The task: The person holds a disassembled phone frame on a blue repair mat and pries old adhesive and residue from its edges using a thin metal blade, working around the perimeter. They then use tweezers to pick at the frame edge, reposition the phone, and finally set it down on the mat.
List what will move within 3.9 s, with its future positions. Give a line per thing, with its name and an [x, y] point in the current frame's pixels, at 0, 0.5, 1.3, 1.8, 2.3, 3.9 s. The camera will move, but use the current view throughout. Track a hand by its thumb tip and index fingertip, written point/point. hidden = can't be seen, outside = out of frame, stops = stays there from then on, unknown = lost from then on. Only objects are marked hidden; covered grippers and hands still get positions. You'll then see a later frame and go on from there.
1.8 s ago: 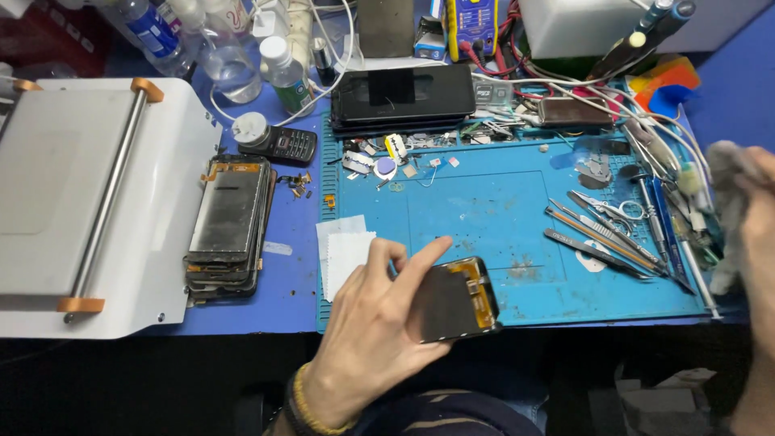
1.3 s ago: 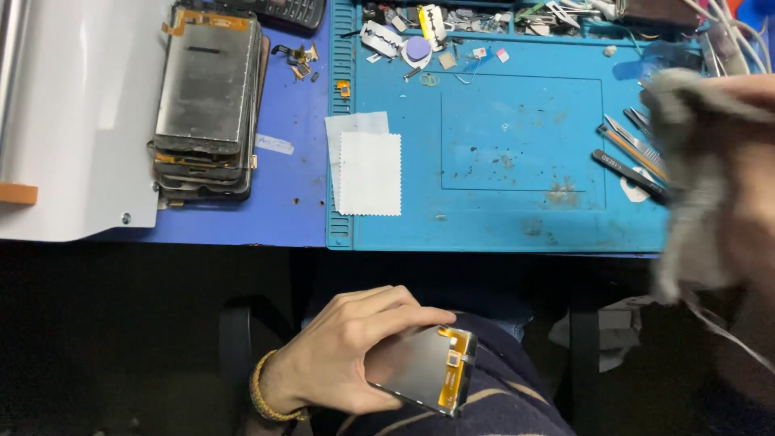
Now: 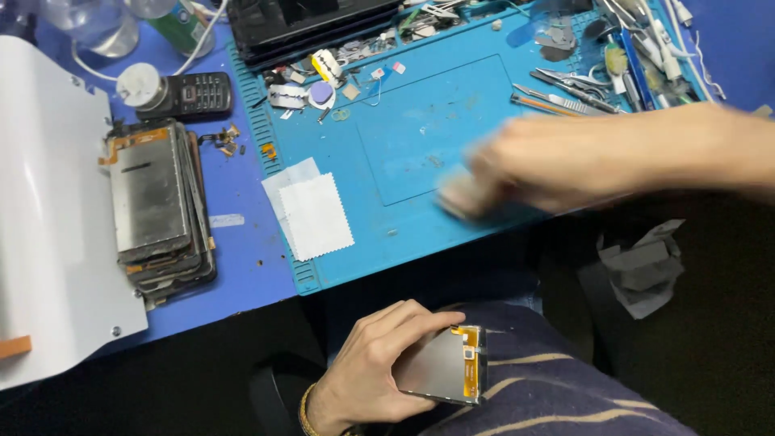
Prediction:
phone display panel with orange flex cable: [441, 363] [458, 353] [472, 357] [493, 357] [487, 207] [438, 186]
grey wiping rag: [463, 196] [441, 102] [696, 281] [743, 290] [694, 21] hidden
thin metal blade knife with silver handle: [574, 91] [574, 91] [574, 91] [574, 91] [574, 91] [542, 98]
left hand: [437, 394]/[458, 318] [454, 383]/[477, 312] [468, 388]/[497, 312] [494, 389]/[504, 301] [475, 263]/[511, 166] [487, 230]/[471, 172]
right hand: [535, 202]/[477, 193] [521, 160]/[475, 143] [653, 264]/[612, 264] [743, 260]/[680, 252] [670, 59]/[677, 12] [559, 110]/[542, 113]

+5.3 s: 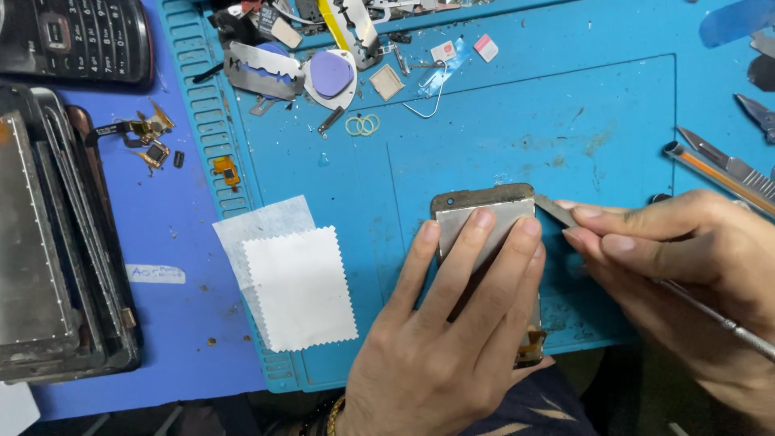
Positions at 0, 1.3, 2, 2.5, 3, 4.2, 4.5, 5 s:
phone display panel with orange flex cable: [487, 269] [484, 272] [486, 272] [486, 241] [522, 229] [515, 234] stops
thin metal blade knife with silver handle: [660, 281] [674, 223] [695, 209] [754, 269] [758, 310] [710, 350] [700, 351] [697, 354]
left hand: [519, 303]/[532, 250] [513, 299]/[527, 245] [543, 361]/[557, 300] [521, 393]/[530, 369] [527, 288]/[557, 241] [549, 280]/[582, 229] [557, 273]/[576, 230] [564, 275]/[584, 236]
right hand: [591, 252]/[618, 234] [597, 195]/[637, 195] [631, 192]/[654, 180] [658, 225]/[709, 224] [646, 251]/[701, 265] [621, 306]/[646, 278] [618, 320]/[640, 278] [616, 312]/[628, 273]

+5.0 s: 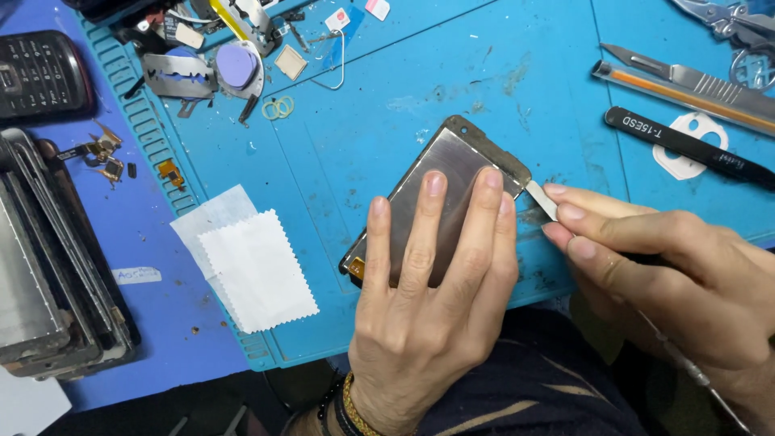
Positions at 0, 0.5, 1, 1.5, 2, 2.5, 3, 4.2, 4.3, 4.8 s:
thin metal blade knife with silver handle: [636, 310] [626, 312] [632, 318] [636, 314] [636, 318] [660, 287] [733, 66] stops
black curved tweezers: [693, 148] [693, 148] [693, 148] [693, 148] [693, 148] [693, 148] [686, 142] hidden hidden [723, 211]
left hand: [492, 240]/[506, 197] [491, 239]/[502, 197] [496, 239]/[506, 195] [489, 242]/[508, 194] [498, 243]/[509, 199] [500, 245]/[508, 198] [487, 258]/[511, 211] [488, 261]/[507, 209] [484, 260]/[504, 211] [495, 250]/[505, 203]
right hand: [567, 275]/[558, 231] [560, 272]/[549, 238] [561, 267]/[559, 241] [551, 239]/[562, 236] [557, 263]/[562, 241] [570, 213]/[596, 229] [717, 203]/[720, 150] [771, 166]/[766, 140] [771, 168]/[752, 153] [648, 168]/[687, 136]

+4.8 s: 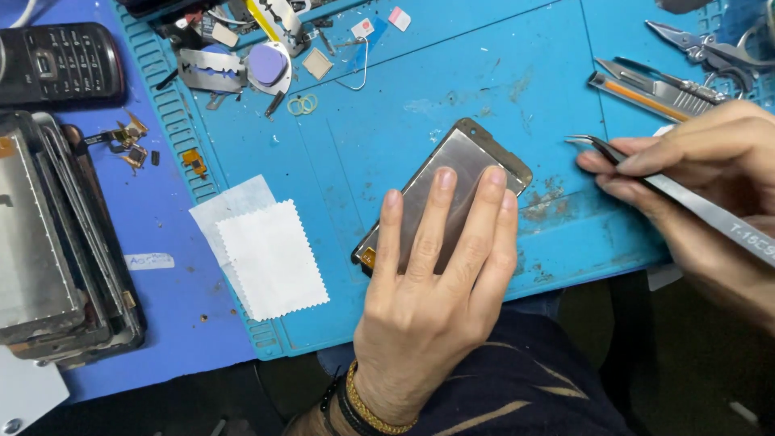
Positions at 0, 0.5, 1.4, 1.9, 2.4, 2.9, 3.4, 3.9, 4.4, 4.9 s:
black curved tweezers: [690, 200] [674, 216] [665, 179] [669, 181] [660, 208] [655, 234] [674, 208] [655, 181] [649, 145] [661, 146]
right hand: [626, 168]/[657, 138] [593, 205]/[589, 186] [587, 178]/[626, 165] [615, 174]/[639, 155] [582, 199]/[621, 175] [567, 215]/[594, 206] [619, 190]/[641, 193] [597, 179]/[626, 160] [601, 145]/[628, 133] [616, 158]/[636, 130]

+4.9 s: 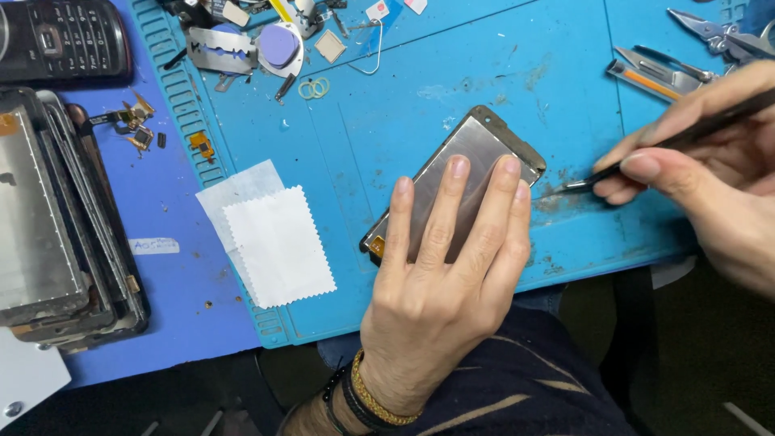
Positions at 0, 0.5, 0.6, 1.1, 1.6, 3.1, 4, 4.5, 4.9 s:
black curved tweezers: [684, 137] [696, 166] [689, 218] [644, 290] [664, 301] [662, 149] [662, 154] [663, 148] [672, 151]
left hand: [514, 230]/[519, 186] [508, 226]/[518, 182] [504, 228]/[514, 180] [499, 237]/[517, 184] [499, 242]/[518, 189] [503, 222]/[516, 172] stops
right hand: [634, 150]/[657, 120] [644, 163]/[677, 129] [626, 191]/[655, 169] [592, 243]/[606, 220] [597, 258]/[632, 219] [607, 146]/[629, 135] [601, 152]/[622, 147] [602, 146]/[611, 145] [612, 145]/[627, 145]

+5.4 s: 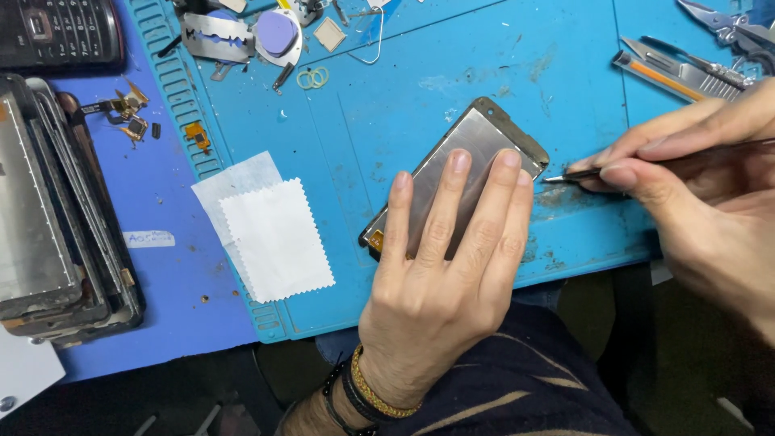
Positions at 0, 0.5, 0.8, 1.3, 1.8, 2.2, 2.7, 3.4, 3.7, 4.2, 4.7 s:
black curved tweezers: [678, 159] [685, 177] [679, 245] [740, 189] [675, 194] [678, 208] [673, 201] [672, 183] [673, 190] [678, 178] [674, 174]
left hand: [507, 227]/[520, 173] [506, 225]/[521, 175] [504, 227]/[519, 176] [500, 224]/[517, 178] [502, 220]/[511, 181] [512, 222]/[505, 199] [513, 224]/[506, 201] stops
right hand: [616, 155]/[645, 147] [622, 166]/[670, 146] [596, 218]/[630, 180] [658, 220]/[659, 181] [611, 182]/[663, 167] [585, 185]/[620, 173] [584, 180]/[632, 167] [589, 165]/[630, 155] [584, 169]/[630, 169] [586, 160]/[637, 157] [590, 159]/[635, 154]

